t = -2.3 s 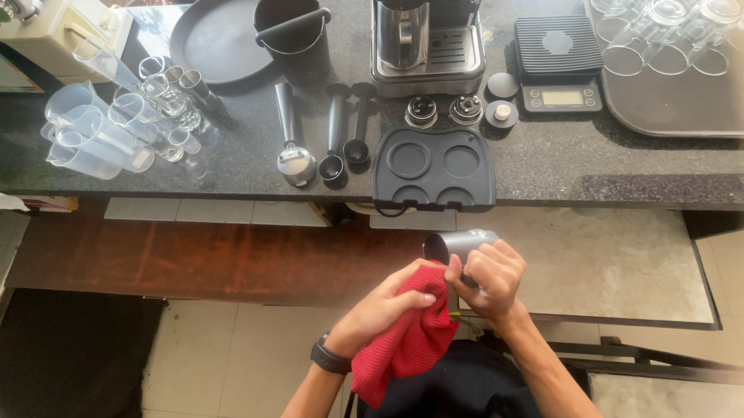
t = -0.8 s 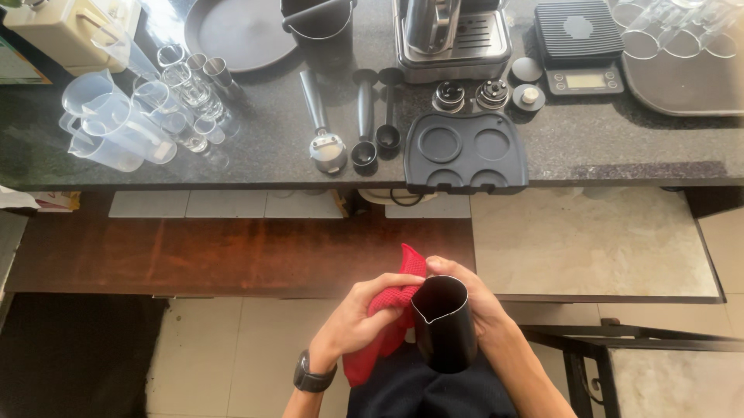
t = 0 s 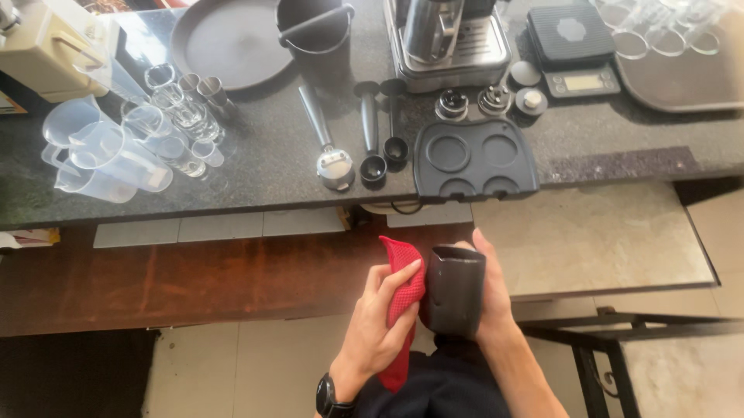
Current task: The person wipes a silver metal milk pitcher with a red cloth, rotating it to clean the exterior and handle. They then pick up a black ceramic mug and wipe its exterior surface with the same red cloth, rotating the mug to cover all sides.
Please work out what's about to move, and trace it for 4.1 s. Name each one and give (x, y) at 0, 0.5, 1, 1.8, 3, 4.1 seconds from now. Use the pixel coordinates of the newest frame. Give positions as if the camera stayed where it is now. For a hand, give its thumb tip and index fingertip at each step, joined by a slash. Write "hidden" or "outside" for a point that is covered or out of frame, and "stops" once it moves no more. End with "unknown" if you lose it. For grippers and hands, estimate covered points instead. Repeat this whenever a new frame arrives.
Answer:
black metal milk pitcher: (455, 290) (464, 261) (458, 257) (441, 260) (444, 252) (425, 262)
red cloth: (401, 300) (419, 286) (412, 275) (399, 269) (400, 277) (388, 269)
left hand: (414, 302)/(416, 258) (425, 275)/(420, 236) (421, 266)/(422, 233) (411, 276)/(410, 232) (421, 287)/(408, 247) (413, 278)/(396, 240)
right hand: (478, 237)/(457, 260) (480, 218)/(461, 233) (475, 214)/(453, 229) (468, 220)/(439, 228) (492, 217)/(458, 220) (469, 235)/(451, 247)

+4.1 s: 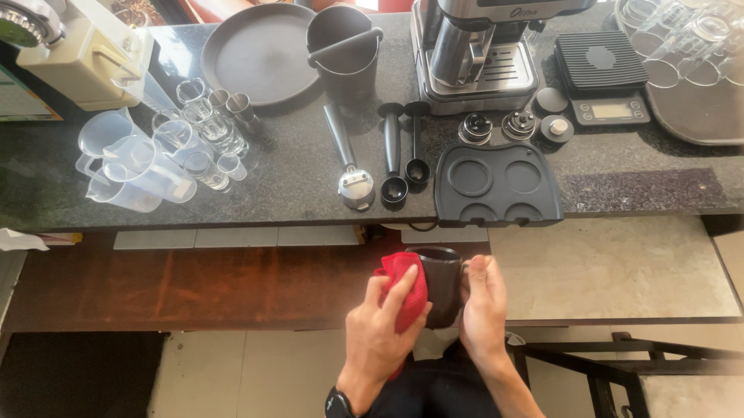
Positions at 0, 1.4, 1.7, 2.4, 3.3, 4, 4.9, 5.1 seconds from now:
black metal milk pitcher: (438, 287) (432, 287) (438, 268) (428, 291) (433, 296) (431, 294) (437, 283) (440, 269)
red cloth: (403, 295) (398, 289) (406, 297) (391, 307) (397, 315) (396, 292) (403, 293) (413, 300)
left hand: (428, 305)/(412, 266) (425, 304)/(415, 266) (435, 310)/(422, 273) (432, 311)/(402, 248) (401, 275)/(404, 247) (422, 285)/(414, 246) (431, 296)/(424, 256) (441, 311)/(436, 272)
right hand: (484, 261)/(465, 272) (464, 261)/(457, 278) (480, 252)/(471, 268) (463, 270)/(456, 284) (461, 279)/(431, 273) (454, 271)/(430, 264) (452, 262)/(432, 258) (467, 252)/(443, 247)

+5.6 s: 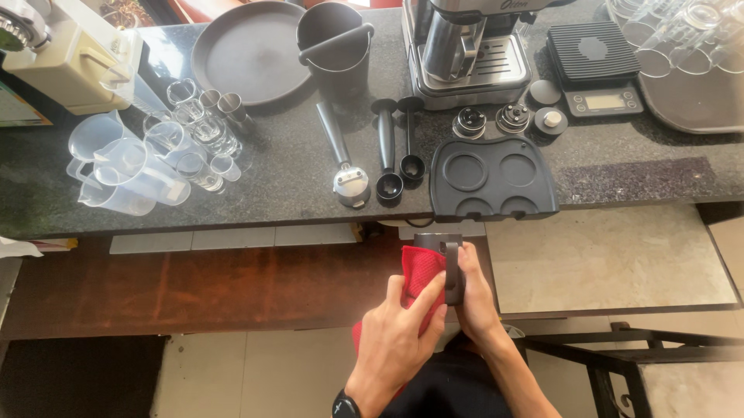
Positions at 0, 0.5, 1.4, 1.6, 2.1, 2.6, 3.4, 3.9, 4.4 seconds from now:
black metal milk pitcher: (442, 268) (435, 287) (434, 284) (435, 291) (431, 284) (428, 311) (464, 281) (472, 307) (516, 282)
red cloth: (418, 293) (406, 289) (394, 372) (392, 379) (401, 368) (383, 328) (436, 336) (453, 303) (499, 314)
left hand: (443, 308)/(442, 272) (431, 299)/(420, 255) (413, 317)/(434, 310) (397, 310)/(423, 308) (415, 323)/(426, 302) (401, 321)/(407, 302) (438, 348)/(452, 320) (462, 309)/(465, 279) (512, 330)/(520, 294)
right hand: (465, 250)/(444, 247) (449, 269)/(437, 267) (444, 284)/(448, 250) (439, 300)/(450, 258) (443, 276)/(442, 254) (436, 287)/(422, 281) (466, 282)/(469, 245) (477, 297)/(463, 272) (524, 277)/(512, 256)

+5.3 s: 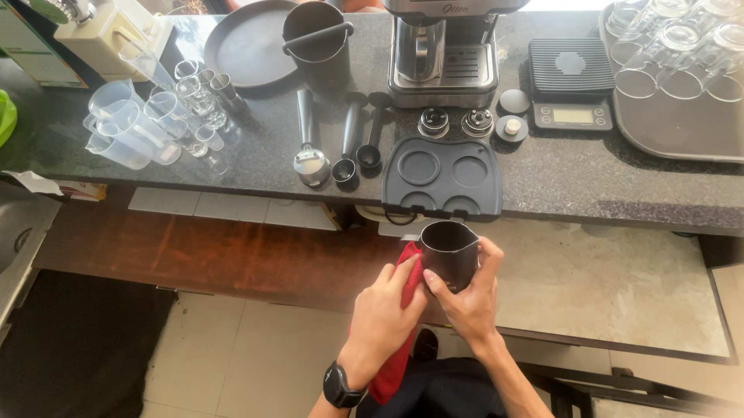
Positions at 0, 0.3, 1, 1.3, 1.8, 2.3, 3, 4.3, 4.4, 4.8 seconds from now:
black metal milk pitcher: (449, 255) (440, 259) (452, 260) (453, 261) (458, 252) (439, 276) (444, 286) (441, 270) (435, 282) (441, 277)
red cloth: (401, 316) (367, 298) (411, 323) (407, 326) (413, 327) (404, 297) (412, 295) (415, 300) (407, 291) (415, 303)
left hand: (422, 289)/(416, 255) (410, 289)/(405, 259) (421, 268)/(432, 253) (427, 278)/(426, 250) (435, 291)/(423, 254) (429, 287)/(414, 240) (438, 298)/(431, 248) (442, 309)/(438, 257) (432, 298)/(426, 247) (437, 314)/(428, 265)
right hand: (428, 271)/(472, 236) (419, 276)/(460, 238) (436, 271)/(469, 237) (437, 271)/(469, 239) (445, 255)/(473, 230) (448, 279)/(444, 250) (450, 285)/(441, 254) (458, 271)/(437, 242) (446, 281)/(431, 246) (452, 275)/(428, 256)

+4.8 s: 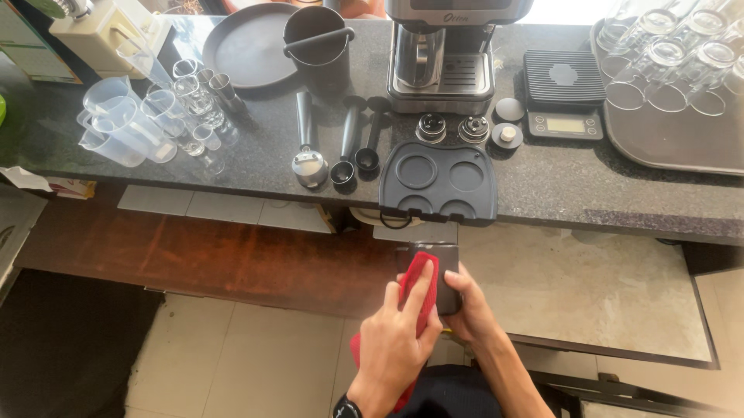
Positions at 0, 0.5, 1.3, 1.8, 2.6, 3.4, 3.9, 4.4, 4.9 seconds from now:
black metal milk pitcher: (439, 278) (434, 295) (439, 299) (431, 285) (404, 281) (373, 280) (360, 261) (351, 267) (371, 296)
red cloth: (414, 302) (396, 306) (410, 302) (404, 312) (373, 302) (328, 295) (311, 326) (310, 302) (317, 310)
left hand: (436, 313)/(428, 264) (418, 301)/(410, 256) (435, 309)/(422, 265) (427, 318)/(420, 280) (395, 311)/(392, 274) (352, 297)/(344, 260) (336, 294)/(339, 277) (333, 308)/(336, 279) (329, 327)/(340, 298)
right hand: (450, 275)/(427, 257) (453, 298)/(428, 270) (452, 290)/(433, 258) (443, 279)/(436, 249) (406, 282)/(416, 242) (368, 289)/(397, 268) (355, 283)/(374, 284) (347, 297)/(364, 267) (386, 265)/(390, 277)

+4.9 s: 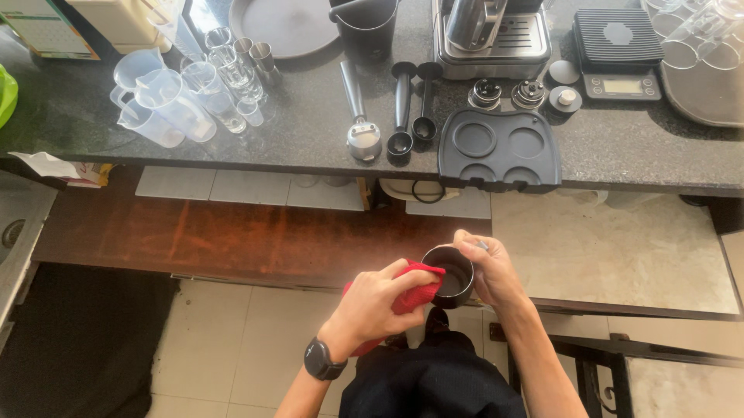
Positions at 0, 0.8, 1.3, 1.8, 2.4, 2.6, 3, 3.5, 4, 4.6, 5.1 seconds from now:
black metal milk pitcher: (449, 276) (447, 312) (447, 286) (430, 264) (440, 276) (439, 282) (439, 254) (439, 246) (450, 242) (463, 235) (459, 243)
red cloth: (407, 294) (406, 298) (380, 318) (390, 326) (387, 312) (387, 316) (396, 297) (383, 285) (388, 282) (423, 297) (407, 279)
left hand: (420, 310)/(433, 280) (416, 309)/(438, 288) (405, 302)/(422, 282) (420, 285)/(423, 267) (409, 279)/(412, 268) (410, 274)/(415, 263) (408, 264)/(408, 242) (409, 257)/(402, 244) (408, 256)/(402, 237) (426, 261)/(421, 237) (425, 260)/(410, 230)
right hand: (464, 243)/(466, 256) (446, 241)/(448, 279) (454, 244)/(448, 262) (427, 262)/(444, 260) (443, 265)/(429, 252) (431, 281)/(426, 251) (428, 265)/(445, 225) (420, 260)/(456, 218) (425, 254)/(471, 216) (455, 238)/(484, 220) (453, 244)/(476, 228)

